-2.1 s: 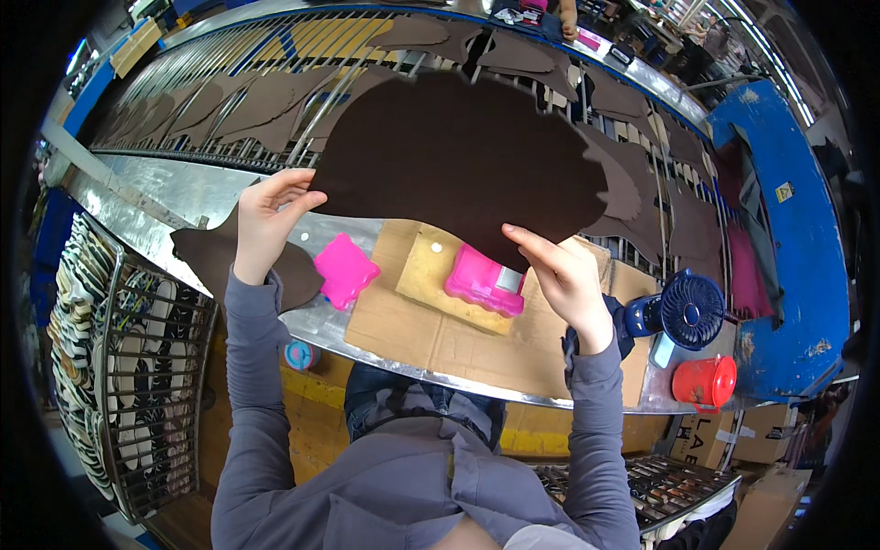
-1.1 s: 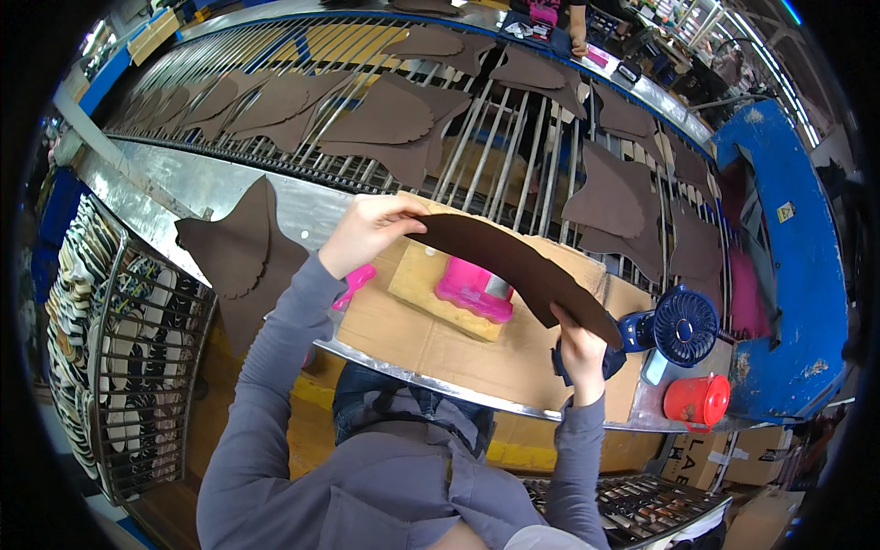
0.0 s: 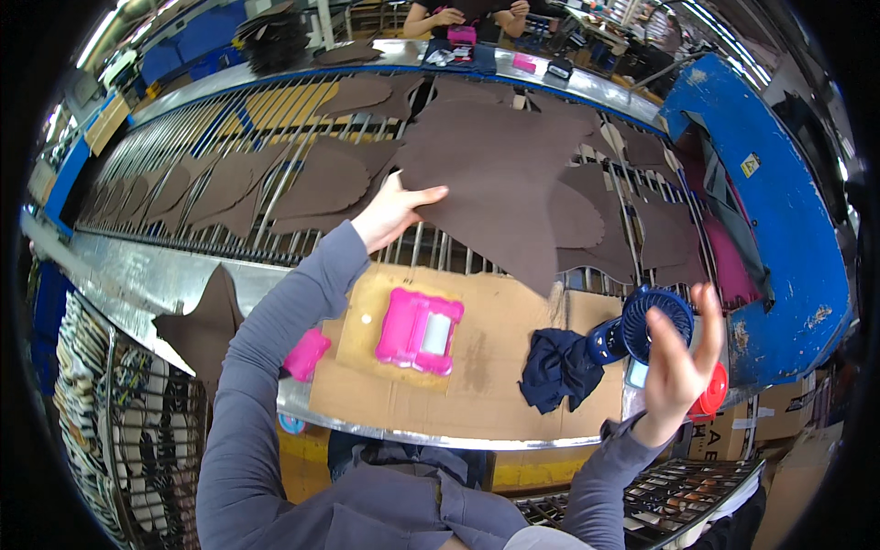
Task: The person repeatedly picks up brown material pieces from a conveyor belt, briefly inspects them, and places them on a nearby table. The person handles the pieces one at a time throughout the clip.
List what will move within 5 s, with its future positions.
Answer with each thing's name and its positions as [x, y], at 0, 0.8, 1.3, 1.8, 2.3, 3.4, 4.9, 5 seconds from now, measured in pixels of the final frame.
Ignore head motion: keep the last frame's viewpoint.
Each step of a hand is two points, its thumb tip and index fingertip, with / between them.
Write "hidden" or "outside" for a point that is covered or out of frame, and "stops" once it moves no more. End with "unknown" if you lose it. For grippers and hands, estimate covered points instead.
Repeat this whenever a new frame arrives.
brown scalloped material piece: [495, 179] [516, 186] stops
brown scalloped material piece: [201, 323] [201, 323] [211, 330] [219, 328] [285, 301] [355, 241] [515, 202] [480, 210]
left hand: [443, 192]/[441, 170] [420, 205]/[418, 204] [218, 353]/[194, 354] [202, 349]/[190, 349] [228, 314]/[247, 280] [280, 292]/[277, 284] [448, 215]/[455, 194] [434, 221]/[441, 206]
right hand: [653, 334]/[650, 310] [630, 380]/[628, 362] [618, 363]/[621, 333] [557, 364]/[544, 348] [349, 324]/[330, 302] [443, 322]/[397, 305] [560, 248]/[551, 225] [534, 242]/[523, 224]

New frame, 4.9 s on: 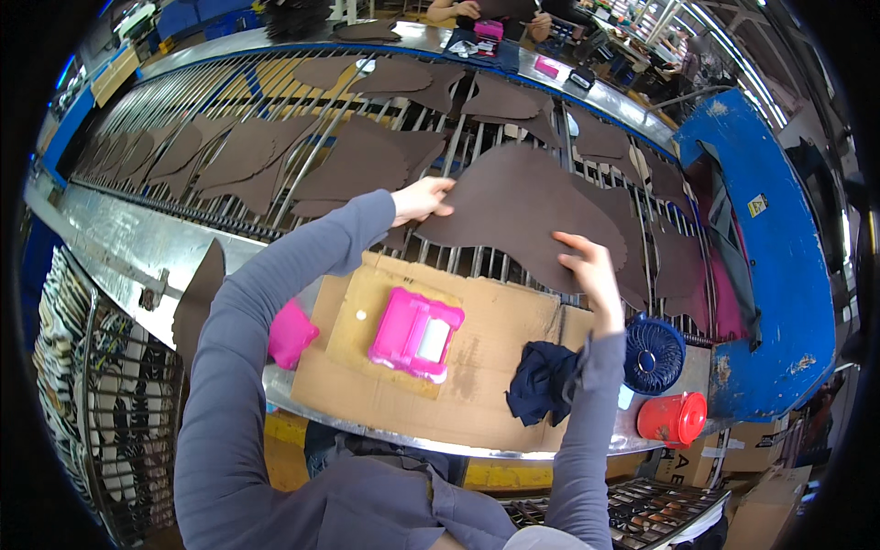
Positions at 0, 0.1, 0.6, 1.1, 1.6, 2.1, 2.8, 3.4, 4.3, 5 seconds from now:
brown scalloped material piece: [523, 209] [484, 211] [470, 228] [512, 232] stops
brown scalloped material piece: [355, 162] [355, 162] [355, 162] [389, 171] [383, 168] [183, 236] [231, 311] [331, 179] [358, 243] [502, 357]
left hand: [452, 214]/[461, 192] [436, 217]/[444, 202] [408, 209]/[407, 199] [364, 187]/[340, 169] [359, 170]/[347, 146] [178, 272]/[173, 259] [210, 350]/[205, 344] [220, 263]/[229, 229] [260, 261]/[267, 244] [406, 319]/[441, 319]
right hand: [562, 262]/[556, 238] [535, 251]/[527, 231] [524, 261]/[523, 244] [539, 288]/[537, 271] [566, 328]/[567, 310] [561, 318]/[563, 302] [531, 350]/[530, 331] [428, 310]/[406, 283] [430, 328]/[396, 308] [517, 386]/[506, 372]

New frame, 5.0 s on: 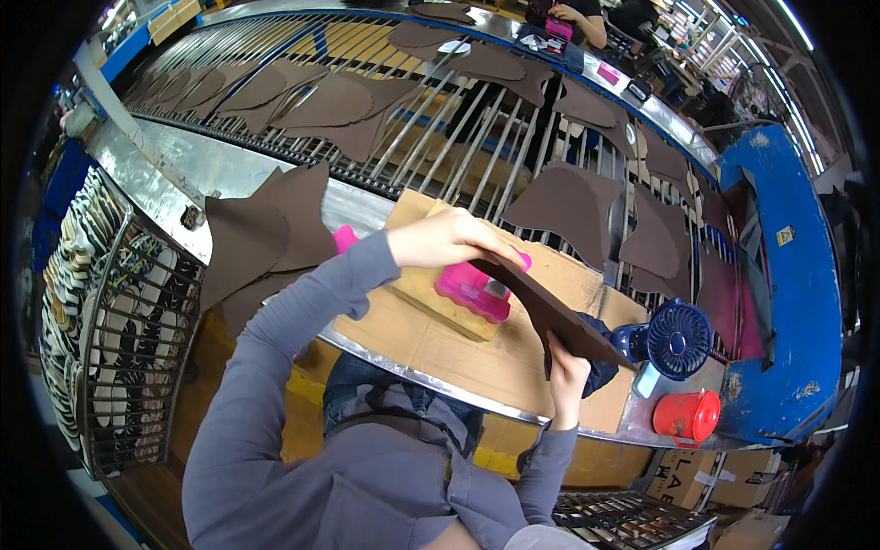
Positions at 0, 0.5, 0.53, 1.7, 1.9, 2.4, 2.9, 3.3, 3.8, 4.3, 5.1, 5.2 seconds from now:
brown scalloped material piece: [554, 313] [643, 340] [651, 333] [592, 171] [589, 172] [596, 178] [586, 187] [586, 183] [606, 185] stops
brown scalloped material piece: [245, 241] [245, 241] [245, 241] [245, 241] [245, 241] [245, 241] [245, 241] [245, 241] [287, 198] [174, 120] [450, 146] [453, 139]
left hand: [481, 254]/[514, 259] [584, 282]/[610, 291] [587, 268]/[615, 277] [265, 279]/[232, 252] [260, 277]/[222, 254] [251, 279]/[209, 248] [233, 289]/[196, 262] [236, 290]/[198, 260] [202, 260]/[191, 248] [206, 219]/[197, 221] [309, 172]/[348, 159] [320, 189]/[343, 164]
right hand: [558, 351]/[551, 335] [681, 398]/[687, 380] [690, 393]/[696, 374] [571, 197]/[591, 194] [571, 196]/[591, 194] [624, 194]/[638, 174] [624, 192]/[634, 166] [630, 183]/[646, 162] [577, 265]/[572, 219] [578, 295]/[598, 256] [524, 254]/[512, 205] [522, 249]/[512, 197]

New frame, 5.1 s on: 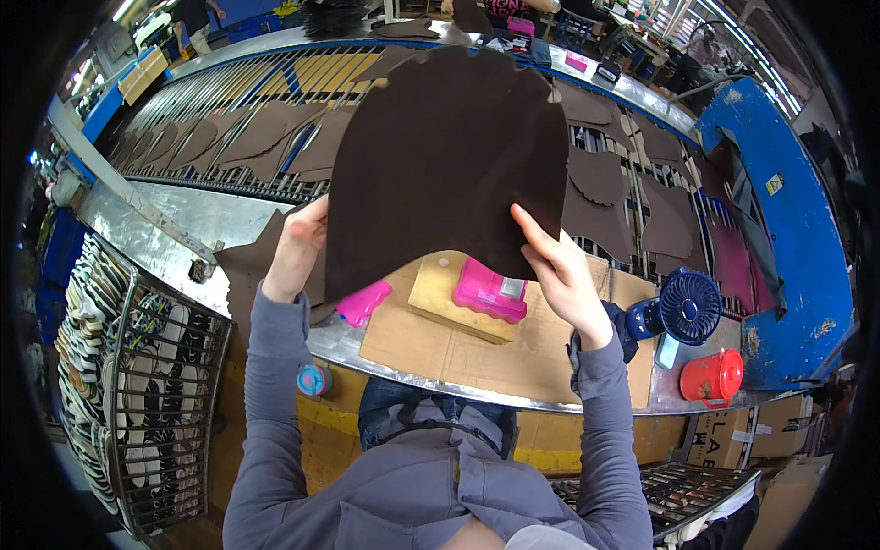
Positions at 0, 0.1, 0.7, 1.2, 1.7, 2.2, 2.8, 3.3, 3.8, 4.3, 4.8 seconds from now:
brown scalloped material piece: [447, 165] [448, 158] [446, 187] [478, 220] [568, 298] [666, 322] [609, 152] [583, 195] [597, 197] stops
brown scalloped material piece: [250, 264] [250, 264] [250, 264] [250, 264] [250, 264] [250, 264] [250, 264] [288, 264] [293, 266] [277, 269] [275, 265]
left hand: [316, 210]/[351, 192] [329, 225]/[347, 198] [335, 221]/[337, 204] [369, 226]/[373, 213] [474, 252]/[485, 242] [580, 296]/[587, 287] [281, 173]/[275, 148] [258, 320]/[230, 306] [253, 299]/[237, 292] [256, 281]/[228, 278] [305, 289]/[310, 286]
right hand: [532, 254]/[513, 210] [529, 249]/[512, 203] [529, 267]/[489, 224] [557, 287]/[518, 252] [577, 334]/[574, 321] [670, 379]/[673, 360] [604, 189]/[622, 173] [581, 207]/[597, 206] [644, 281]/[650, 263] [583, 287]/[583, 260] [571, 330]/[568, 321]

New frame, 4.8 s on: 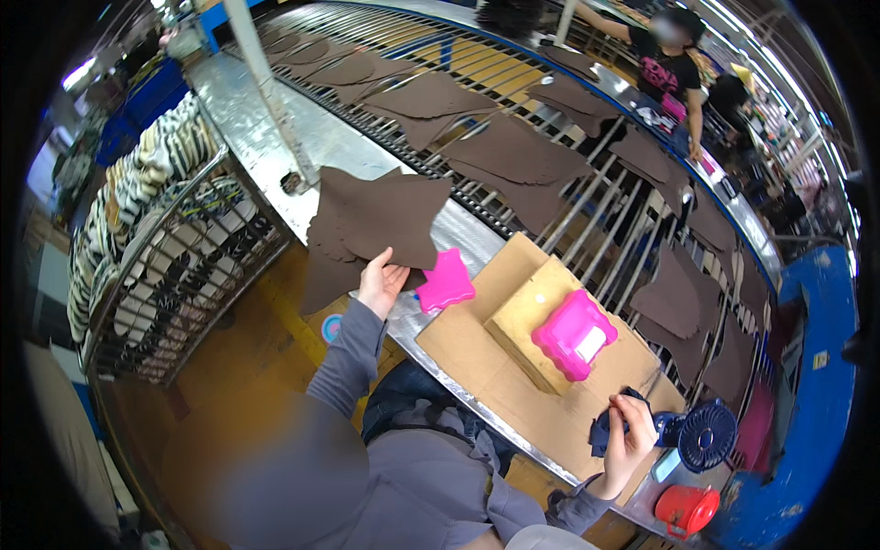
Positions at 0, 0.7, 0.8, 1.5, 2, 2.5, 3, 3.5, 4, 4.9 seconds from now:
brown scalloped material piece: [385, 217] [605, 259] [602, 253] [589, 239] [612, 296] [632, 390] [678, 402] [656, 231] [627, 248] [630, 252]
brown scalloped material piece: [333, 254] [333, 254] [333, 254] [333, 254] [333, 254] [333, 254] [333, 254] [333, 254] [333, 254] [360, 210]
left hand: [391, 251]/[395, 250] [527, 220]/[539, 203] [528, 213]/[538, 197] [506, 197]/[512, 186] [547, 243]/[564, 234] [611, 327]/[632, 334] [673, 380]/[693, 374] [611, 214]/[615, 206] [584, 225]/[577, 222] [336, 247]/[312, 234]
right hand: [614, 408]/[618, 399] [643, 348]/[643, 322] [630, 341]/[634, 311] [597, 323]/[603, 289] [619, 373]/[619, 344] [610, 416]/[622, 406] [716, 467]/[725, 453] [692, 428]/[702, 411] [666, 441]/[674, 425] [638, 426]/[642, 413]

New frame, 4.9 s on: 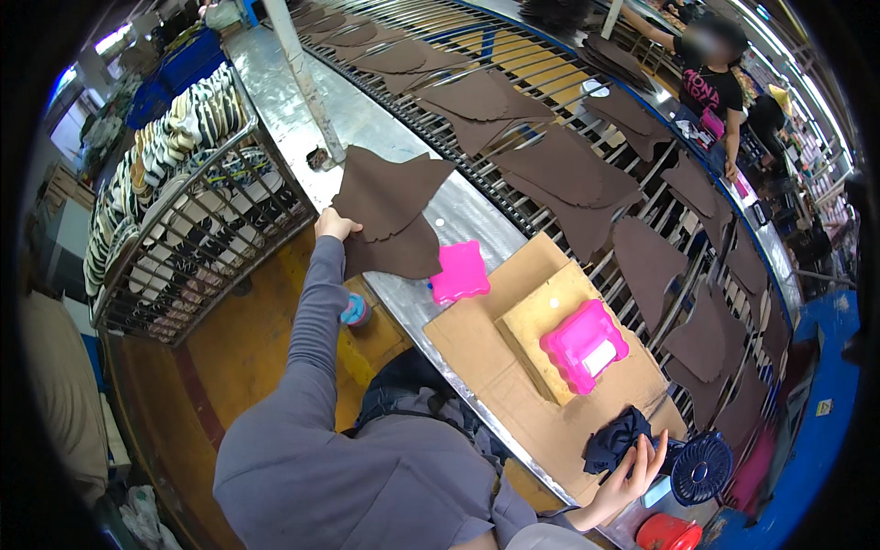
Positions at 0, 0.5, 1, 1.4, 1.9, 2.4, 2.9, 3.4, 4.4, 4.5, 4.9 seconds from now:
brown scalloped material piece: [385, 192] [413, 136] [458, 322] [638, 231] [588, 242] [607, 260] [638, 376] [665, 457] [631, 295] stops
left hand: [357, 227]/[335, 212] [358, 115]/[367, 113] [401, 358]/[477, 256] [525, 255]/[528, 249] [489, 218]/[495, 207] [515, 234]/[514, 227] [581, 311]/[593, 303] [632, 398]/[639, 394] [594, 239]/[597, 226] [588, 228]/[592, 213] [559, 200]/[550, 172]
right hand: [635, 449]/[641, 436] [623, 409]/[630, 380] [571, 350]/[579, 324] [656, 358]/[687, 330] [610, 342]/[604, 314] [617, 362]/[616, 336] [613, 418]/[617, 399] [651, 498]/[659, 486] [657, 351]/[661, 328] stops

